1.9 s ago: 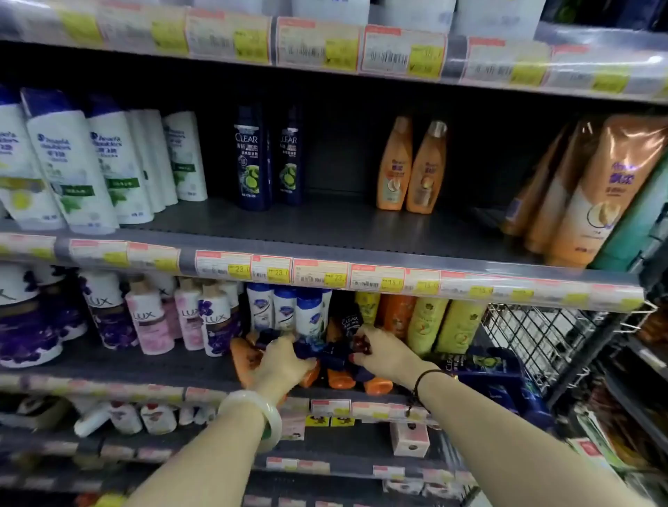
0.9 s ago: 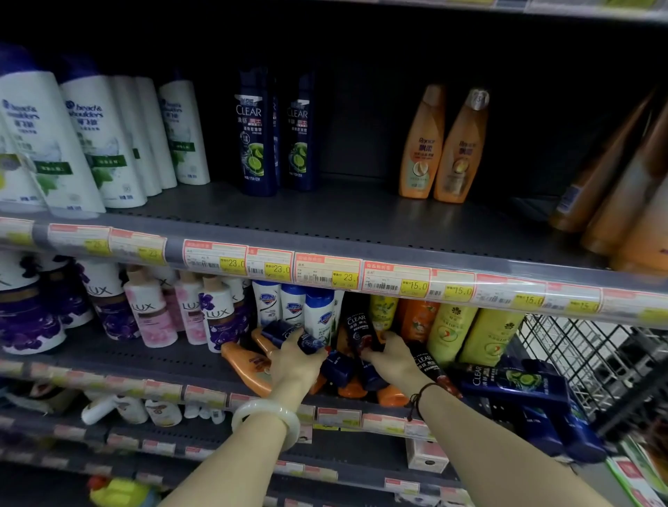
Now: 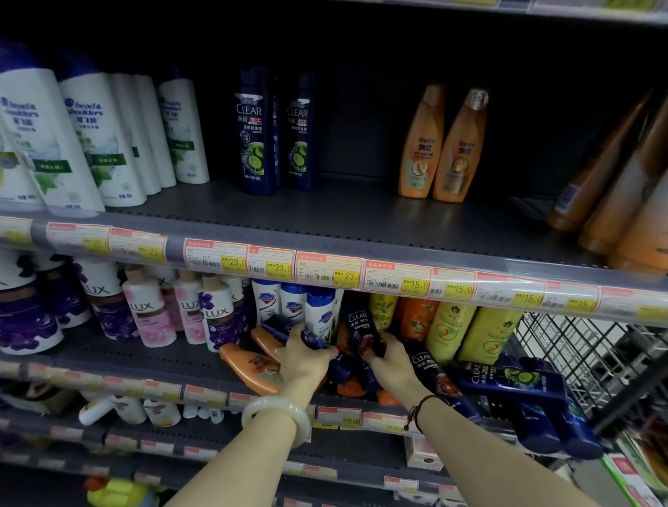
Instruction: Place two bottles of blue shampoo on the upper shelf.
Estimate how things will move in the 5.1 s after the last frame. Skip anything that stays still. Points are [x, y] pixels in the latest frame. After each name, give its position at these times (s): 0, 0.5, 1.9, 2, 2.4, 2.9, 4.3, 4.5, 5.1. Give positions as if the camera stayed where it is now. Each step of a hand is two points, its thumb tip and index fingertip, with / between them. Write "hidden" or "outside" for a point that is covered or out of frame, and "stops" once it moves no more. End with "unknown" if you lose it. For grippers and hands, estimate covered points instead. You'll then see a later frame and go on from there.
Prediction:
dark blue Clear shampoo bottle with blue emblem: [310, 346] [308, 343] [307, 366] [304, 356] [288, 277] [243, 144] [250, 142] [246, 138] [246, 135]
dark blue Clear shampoo bottle with red emblem: [365, 342] [365, 341] [356, 380] [355, 375] [352, 294] [312, 138] [291, 140] stops
left hand: [339, 351]/[312, 327] [331, 356]/[306, 322] [305, 384]/[316, 335] [301, 375]/[314, 323] [284, 294]/[305, 245] [249, 159]/[260, 112] [253, 149]/[256, 119] [250, 146]/[238, 122] [239, 183]/[243, 163]
right hand: [364, 350]/[368, 333] [365, 352]/[369, 339] [352, 413]/[354, 344] [352, 408]/[353, 333] [350, 329]/[346, 252] [308, 187]/[317, 123] [288, 165]/[304, 138] [289, 166]/[305, 148] [306, 193]/[312, 170]

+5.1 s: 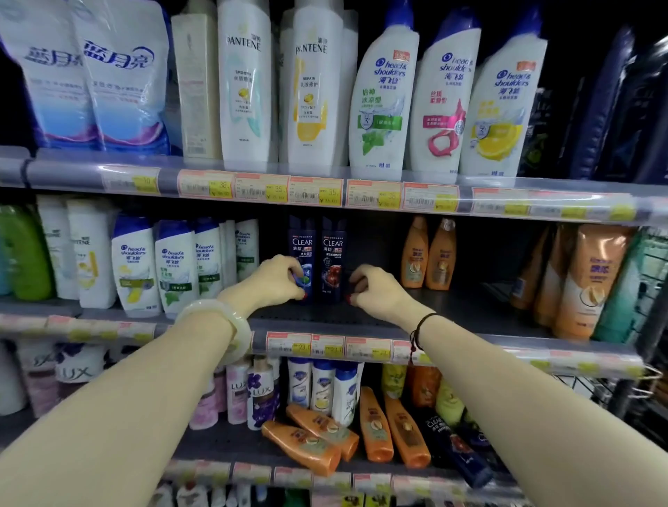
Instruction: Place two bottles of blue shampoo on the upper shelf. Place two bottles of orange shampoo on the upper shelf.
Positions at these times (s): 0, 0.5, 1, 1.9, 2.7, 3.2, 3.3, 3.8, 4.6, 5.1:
orange Rejoice shampoo bottle with green label: [325, 430] [325, 430] [325, 430] [318, 429] [313, 433] [315, 437] [314, 437] [315, 439] [321, 440] [335, 466]
left hand: [306, 293]/[304, 278] [324, 338]/[321, 317] [312, 408]/[310, 393] [309, 446]/[296, 438] [311, 449]/[286, 423] [310, 456]/[293, 423] [310, 457]/[291, 424] [309, 458]/[286, 420] [309, 461]/[284, 417] [315, 465]/[309, 434]
right hand: [350, 297]/[351, 281] [363, 341]/[358, 320] [351, 416]/[350, 392] [334, 435]/[331, 420] [331, 430]/[325, 426] [333, 433]/[327, 419] [331, 431]/[329, 427] [323, 436]/[324, 422] [320, 440]/[324, 427] [335, 455]/[336, 437]

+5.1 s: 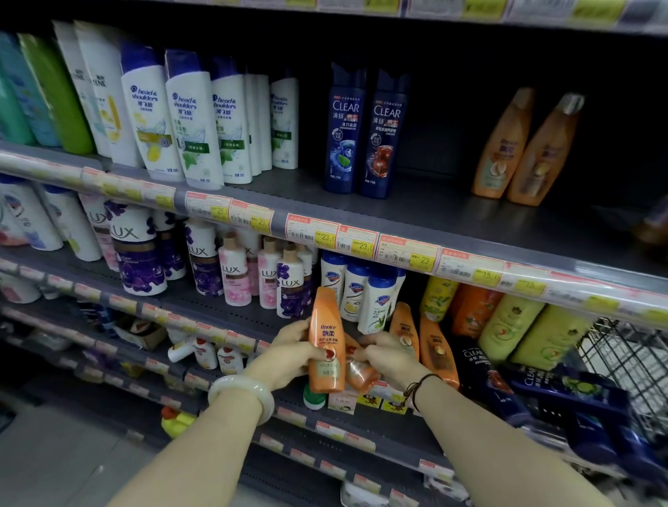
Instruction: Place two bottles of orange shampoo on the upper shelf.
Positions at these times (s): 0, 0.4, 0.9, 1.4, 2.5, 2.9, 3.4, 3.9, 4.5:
orange Rejoice shampoo bottle with green label: [327, 343] [329, 351] [335, 348] [371, 362] [546, 174] [549, 166] [532, 169] [528, 165] [530, 159]
orange Rejoice shampoo bottle with green label: [357, 366] [362, 354] [368, 388] [418, 390] [629, 194] [621, 178] [594, 176] [585, 172] [583, 166]
left hand: [329, 360]/[329, 331] [330, 368]/[329, 336] [334, 369]/[345, 331] [365, 388]/[383, 344] [531, 216]/[554, 147] [544, 194]/[552, 138] [533, 187]/[521, 144] [527, 182]/[516, 145] [521, 198]/[504, 170]
right hand: [353, 357]/[359, 341] [365, 363]/[362, 354] [362, 377]/[355, 367] [407, 409]/[400, 370] [593, 235]/[608, 188] [593, 210]/[605, 172] [575, 200]/[581, 166] [568, 194]/[573, 164] [597, 214]/[607, 201]

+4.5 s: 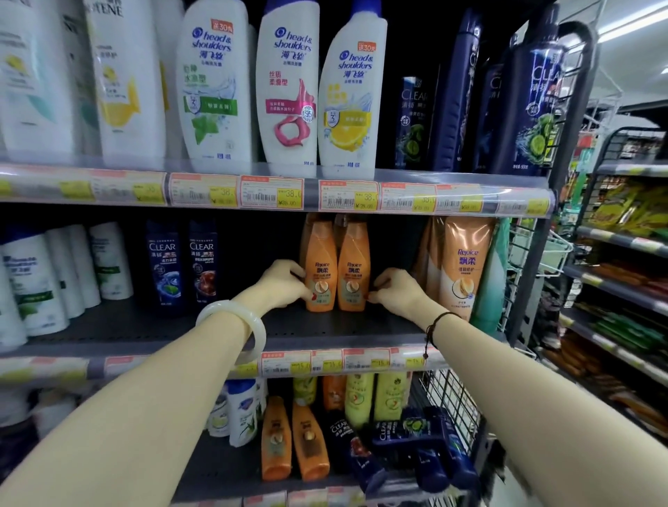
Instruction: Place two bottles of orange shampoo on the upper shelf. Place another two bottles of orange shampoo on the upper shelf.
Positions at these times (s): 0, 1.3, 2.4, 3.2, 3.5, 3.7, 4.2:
left hand: [316, 297]/[306, 275] [266, 466]/[274, 448] [279, 450]/[272, 424] [279, 458]/[276, 423] [276, 460]/[266, 420] [279, 458]/[269, 420] [277, 450]/[272, 421]
right hand: [368, 297]/[374, 285] [316, 479]/[316, 455] [309, 440]/[315, 429] [297, 449]/[310, 439] [297, 451]/[310, 437] [300, 449]/[313, 429] [306, 452]/[320, 421]

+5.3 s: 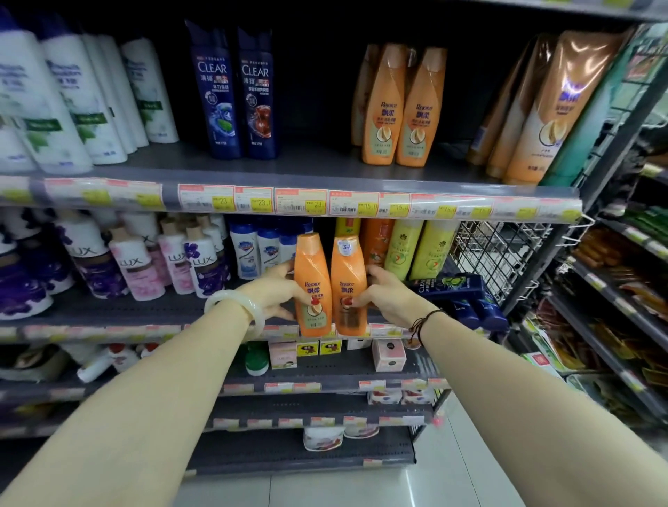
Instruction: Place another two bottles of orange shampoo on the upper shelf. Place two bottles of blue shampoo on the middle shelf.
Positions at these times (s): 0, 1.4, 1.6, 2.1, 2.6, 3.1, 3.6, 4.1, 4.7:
orange Rejoice shampoo bottle with green label: [312, 286] [325, 100] [375, 88] [401, 109] [398, 116] [398, 117] [400, 112] stops
orange Rejoice 3-in-1 shampoo bottle: [349, 287] [385, 109] [428, 96] [446, 114] [437, 120] [440, 119] stops
left hand: [313, 305]/[309, 270] [324, 136]/[332, 91] [372, 123]/[378, 78] [402, 138]/[394, 100] [399, 133]/[390, 105] [398, 134]/[384, 109] [396, 147]/[388, 132] [436, 229]/[437, 219] [386, 294]/[383, 272]
right hand: [351, 310]/[350, 279] [382, 150]/[383, 102] [425, 135]/[427, 92] [441, 144]/[443, 112] [435, 147]/[434, 123] [436, 144]/[436, 124] [453, 160]/[459, 147] [461, 239]/[460, 229] [435, 294]/[436, 278]

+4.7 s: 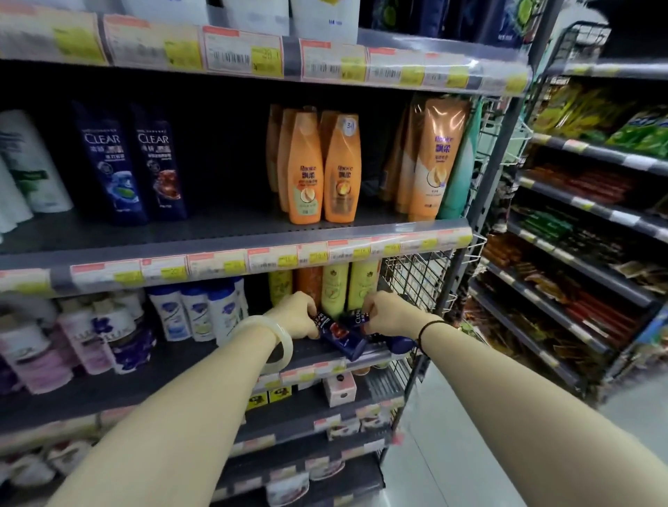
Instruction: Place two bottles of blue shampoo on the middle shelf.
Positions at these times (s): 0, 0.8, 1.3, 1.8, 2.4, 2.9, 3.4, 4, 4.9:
dark blue Clear shampoo bottle with red emblem: [338, 333] [339, 331] [335, 334] [335, 335] [330, 330] [320, 322] [299, 324] [272, 323] [155, 213]
dark blue Clear shampoo bottle with lime emblem: [364, 321] [376, 314] [371, 315] [371, 317] [372, 321] [364, 313] [337, 326] [311, 319] [205, 217]
left hand: [320, 337]/[316, 314] [346, 333]/[337, 328] [349, 331]/[323, 317] [348, 333]/[322, 314] [343, 334]/[327, 323] [337, 329]/[322, 319] [308, 336]/[302, 312] [279, 342]/[275, 308] [157, 238]/[159, 193]
right hand: [366, 329]/[365, 312] [379, 310]/[376, 300] [369, 320]/[368, 300] [370, 325]/[368, 307] [368, 325]/[369, 312] [362, 316]/[362, 310] [332, 335]/[341, 306] [309, 335]/[305, 300] [202, 236]/[186, 192]

